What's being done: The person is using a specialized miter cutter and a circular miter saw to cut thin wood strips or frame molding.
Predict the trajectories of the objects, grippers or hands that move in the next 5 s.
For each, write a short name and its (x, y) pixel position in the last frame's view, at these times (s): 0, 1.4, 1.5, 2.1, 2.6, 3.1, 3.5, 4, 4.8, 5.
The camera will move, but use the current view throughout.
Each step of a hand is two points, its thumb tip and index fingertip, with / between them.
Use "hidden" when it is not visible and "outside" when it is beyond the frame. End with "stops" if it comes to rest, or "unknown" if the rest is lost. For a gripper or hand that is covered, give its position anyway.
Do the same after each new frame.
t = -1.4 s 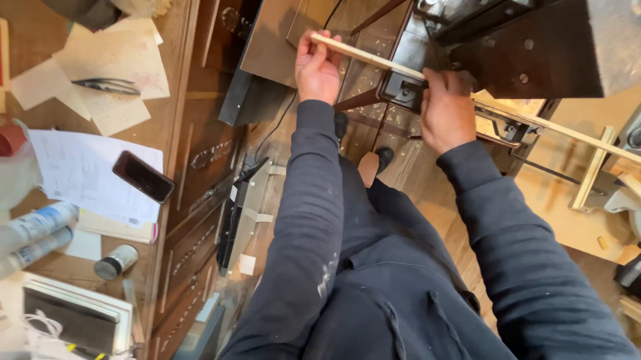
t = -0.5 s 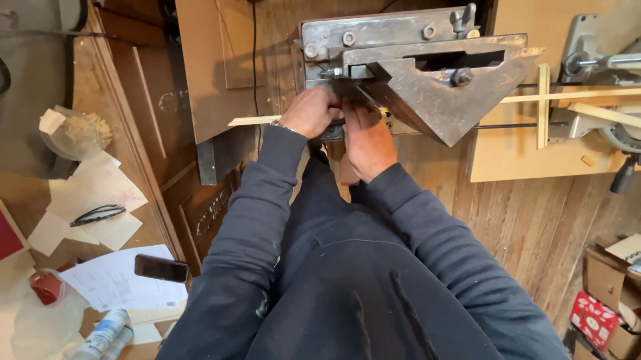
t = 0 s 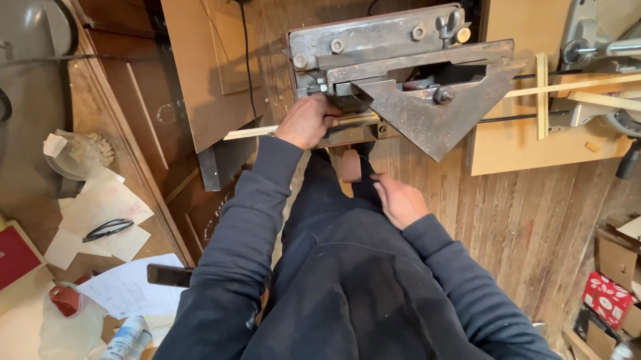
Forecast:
long thin wood strip: (513, 93) (486, 98) (486, 96) (478, 96) (473, 95) (472, 97) (481, 94) (478, 97) (472, 92) (468, 90)
short mitered wood strip: (272, 129) (254, 133) (253, 132) (254, 129) (262, 126) (263, 125) (265, 123) stops
left hand: (336, 121)/(338, 113) (319, 128)/(328, 122) (321, 126)/(335, 119) (328, 117)/(338, 112) (330, 118)/(338, 110) (333, 118)/(340, 110) (332, 115)/(341, 108) (334, 115)/(339, 108) (329, 118)/(331, 111) (329, 114)/(329, 106)
right hand: (376, 187)/(373, 175) (347, 156)/(355, 127) (347, 153)/(355, 121) (359, 158)/(361, 131) (417, 171)/(414, 157) (441, 131)/(438, 122) (422, 100)/(425, 84) (415, 97)/(414, 87) (397, 112)/(401, 97) (393, 116)/(397, 95)

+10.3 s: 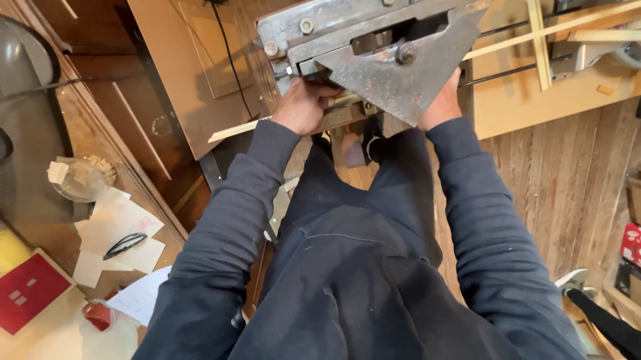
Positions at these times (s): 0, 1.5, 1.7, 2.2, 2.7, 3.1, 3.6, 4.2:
right hand: (399, 91)/(400, 68) (403, 95)/(400, 80) (404, 95)/(402, 83) (398, 94)/(398, 81) stops

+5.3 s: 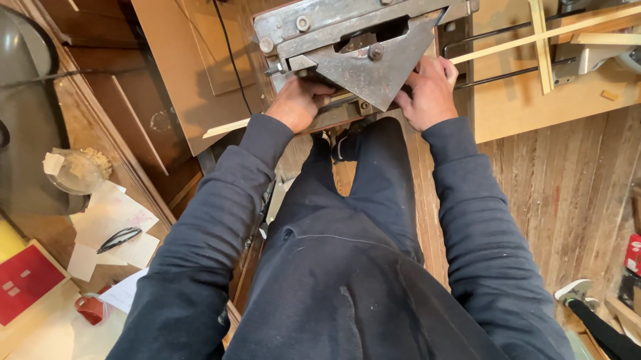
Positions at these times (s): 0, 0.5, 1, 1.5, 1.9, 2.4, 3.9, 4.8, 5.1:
long thin wood strip: (466, 58) (468, 61) (471, 52) (471, 54) (468, 53) (472, 53) (473, 51) (473, 58) (502, 46)
short mitered wood strip: (246, 122) (248, 123) (251, 122) (260, 120) (264, 119) (264, 119) (258, 122) (256, 125) (235, 130)
left hand: (327, 99)/(330, 90) (326, 96)/(333, 90) (330, 98)/(333, 91) (331, 99)/(335, 92) (335, 98)/(339, 89) (333, 99)/(340, 90) (335, 98)/(339, 89) (331, 97)/(335, 91) (314, 103)/(318, 97)
right hand: (395, 94)/(393, 80) (397, 94)/(398, 79) (400, 92)/(401, 73) (406, 91)/(402, 74) (403, 89)/(400, 72) (402, 90)/(400, 71) (402, 90)/(399, 74) (398, 93)/(400, 79) (401, 89)/(402, 67)

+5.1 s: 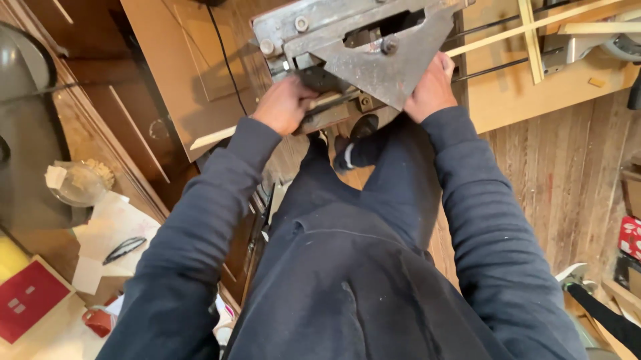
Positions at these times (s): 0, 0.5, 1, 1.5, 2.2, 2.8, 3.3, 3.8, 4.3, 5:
long thin wood strip: (491, 41) (505, 36) (499, 40) (499, 29) (498, 24) (543, 80) stops
short mitered wood strip: (232, 132) (221, 133) (255, 135) (286, 166) (297, 162) (405, 228) (379, 189) (338, 213) (390, 204) (507, 77)
short mitered wood strip: hidden (218, 129) (260, 136) (294, 159) (304, 156) (399, 214) (379, 176) (339, 202) (398, 196) (522, 69)
left hand: (310, 102)/(313, 97) (290, 109)/(295, 99) (262, 116)/(270, 104) (257, 134)/(266, 118) (251, 135)/(263, 109) (434, 190)/(449, 171) (398, 207)/(391, 202) (320, 180)/(327, 160) (398, 189)/(408, 174) (436, 154)/(433, 144)
right hand: (394, 86)/(395, 65) (392, 88)/(392, 67) (387, 83)/(392, 55) (391, 67)/(395, 48) (394, 58)/(397, 39) (502, 177)/(459, 151) (456, 168)/(451, 157) (410, 183)/(409, 171) (414, 206)/(408, 195) (491, 124)/(483, 126)

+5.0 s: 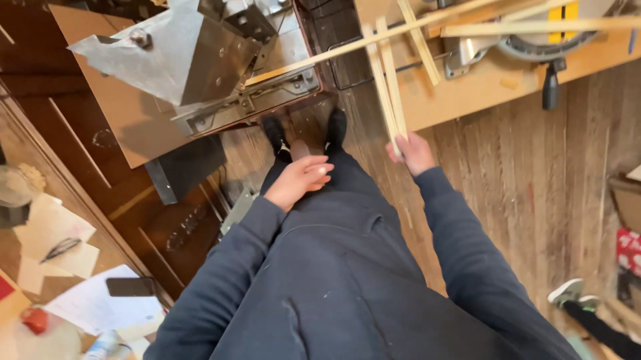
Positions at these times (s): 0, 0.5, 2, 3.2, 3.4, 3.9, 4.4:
long thin wood strip: (401, 29) (401, 29) (401, 29) (401, 29) (401, 29) (476, 22) (466, 22)
short mitered wood strip: (381, 88) (378, 42) (370, 36) (319, 170) (294, 153) (295, 102) (298, 74)
short mitered wood strip: (393, 80) (389, 45) (388, 14) stops
left hand: (321, 169)/(326, 159) (323, 159)/(328, 151) (312, 160)/(319, 153) (339, 179)/(344, 169) (311, 152)/(310, 152) (304, 115)/(307, 93) (301, 84)/(300, 85)
right hand: (398, 137)/(393, 140) (397, 86)/(385, 90) (382, 139)/(374, 136) (406, 187)/(394, 191) (415, 122)/(401, 125) (316, 58)/(327, 51) (333, 45)/(330, 39)

